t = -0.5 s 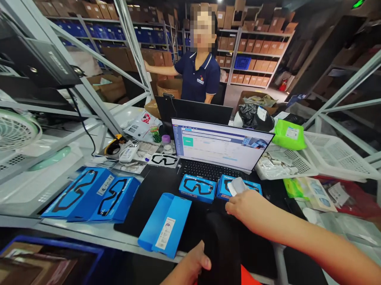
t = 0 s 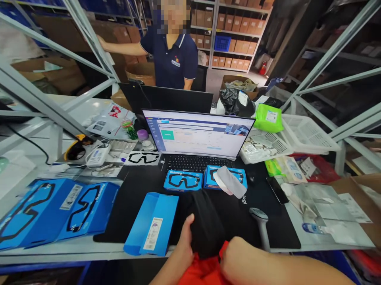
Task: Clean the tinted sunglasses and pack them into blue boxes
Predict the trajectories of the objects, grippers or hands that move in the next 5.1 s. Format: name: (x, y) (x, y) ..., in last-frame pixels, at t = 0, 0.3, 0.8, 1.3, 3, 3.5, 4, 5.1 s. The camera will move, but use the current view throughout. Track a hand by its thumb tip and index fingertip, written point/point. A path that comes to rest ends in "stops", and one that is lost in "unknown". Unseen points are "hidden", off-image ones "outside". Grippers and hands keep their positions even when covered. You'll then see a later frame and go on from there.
black zippered glasses case: (205, 224) (200, 202) (189, 210) (207, 225) (230, 234) (217, 228) (206, 241) (189, 232)
blue sunglasses box: (152, 224) (152, 224) (152, 224) (152, 224) (168, 233) (179, 224) (189, 218) (193, 226)
left hand: (193, 212)/(203, 214) (189, 194)/(199, 193) unknown
right hand: (227, 264)/(229, 277) (209, 243)/(205, 243) (221, 211)/(204, 220) (222, 221)/(214, 223) (243, 234)/(238, 214) (225, 233)/(229, 207) (223, 242)/(213, 228) (204, 238)/(201, 221)

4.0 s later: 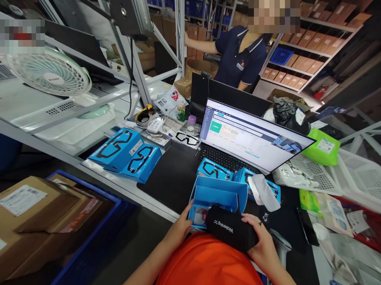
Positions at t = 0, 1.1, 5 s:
black zippered glasses case: (231, 229) (211, 215) hidden
blue sunglasses box: (215, 203) (217, 211) (215, 212)
left hand: (193, 226)/(194, 230) (192, 221)/(194, 219) (200, 215)/(199, 202)
right hand: (247, 238)/(242, 221) (227, 226)/(225, 211) (231, 223)/(226, 211)

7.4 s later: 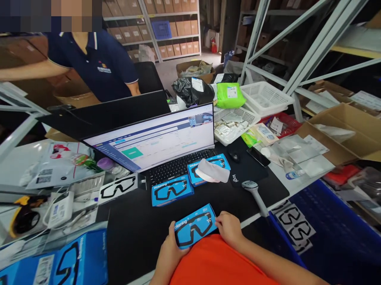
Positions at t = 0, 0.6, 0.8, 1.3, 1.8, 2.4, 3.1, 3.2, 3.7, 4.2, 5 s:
blue sunglasses box: (195, 226) (193, 222) (174, 234) (156, 270) (163, 282) outside outside outside outside outside outside
left hand: (186, 245)/(172, 222) (187, 238)/(176, 207) (169, 251)/(146, 223) outside/(123, 240) (120, 283)/(128, 253) outside/(130, 264) (114, 284)/(126, 257) outside/(128, 261) outside/(117, 280) outside outside
right hand: (218, 222)/(216, 229) (219, 222)/(211, 206) (201, 248)/(194, 210) (168, 253)/(160, 210) (168, 265)/(159, 215) (170, 275)/(161, 228) (169, 268)/(161, 222) (169, 267)/(161, 223) (165, 270)/(161, 228) (165, 273)/(158, 231) (161, 270)/(155, 229)

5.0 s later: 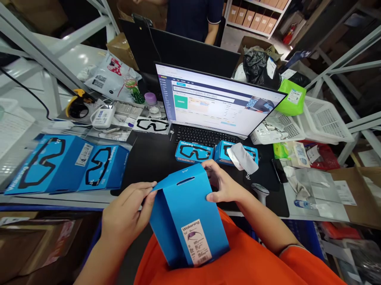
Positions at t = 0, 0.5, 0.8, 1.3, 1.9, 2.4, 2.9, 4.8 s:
blue sunglasses box: (192, 218) (190, 215) (186, 214) (188, 214) (190, 215) (191, 213) (199, 216) (192, 198)
left hand: (153, 191)/(155, 192) (152, 193)/(158, 190) (151, 192)/(156, 189) (152, 194)/(157, 191) (158, 191)/(163, 186) (155, 193)/(168, 168) (171, 195)/(179, 167) (174, 209)/(173, 172)
right hand: (206, 202)/(201, 171) (209, 205)/(203, 172) (206, 203)/(200, 172) (206, 205)/(198, 172) (209, 198)/(201, 168) (214, 192)/(223, 154) (215, 190)/(214, 159) (204, 181)/(202, 171)

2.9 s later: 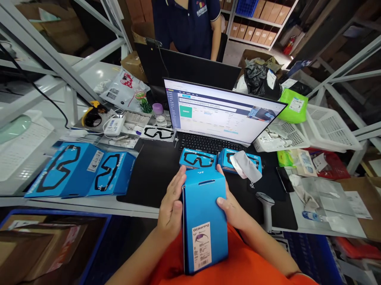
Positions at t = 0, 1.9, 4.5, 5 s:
blue sunglasses box: (204, 221) (199, 203) (197, 160) (197, 160)
blue sunglasses box: (64, 169) (64, 169) (105, 173) (163, 215)
left hand: (178, 201)/(185, 174) (180, 215)/(179, 179) (103, 190)/(67, 173) (147, 222)/(156, 192)
right hand: (219, 198)/(218, 167) (208, 188)/(206, 178) unknown

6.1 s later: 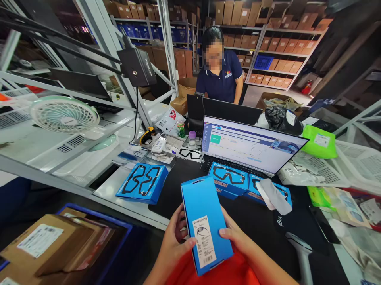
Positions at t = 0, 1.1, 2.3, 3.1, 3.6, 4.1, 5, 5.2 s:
blue sunglasses box: (206, 223) (192, 227) (181, 232) (179, 231) (184, 226) (202, 210) (188, 206) (191, 206)
black zippered glasses case: hidden (208, 217) (191, 208) (195, 204) (243, 216) (248, 206) (252, 212) (252, 212)
left hand: (192, 236)/(185, 205) (132, 263)/(139, 233) (163, 251)/(162, 240) (163, 249)/(162, 238) (167, 239)/(166, 231) (187, 215)/(178, 194) unknown
right hand: (225, 230)/(210, 199) (221, 209)/(213, 206) (191, 226)/(195, 206) (197, 223)/(203, 191) (248, 231)/(243, 206) (243, 226)/(238, 210) (201, 235)/(192, 219) (200, 234)/(189, 218)

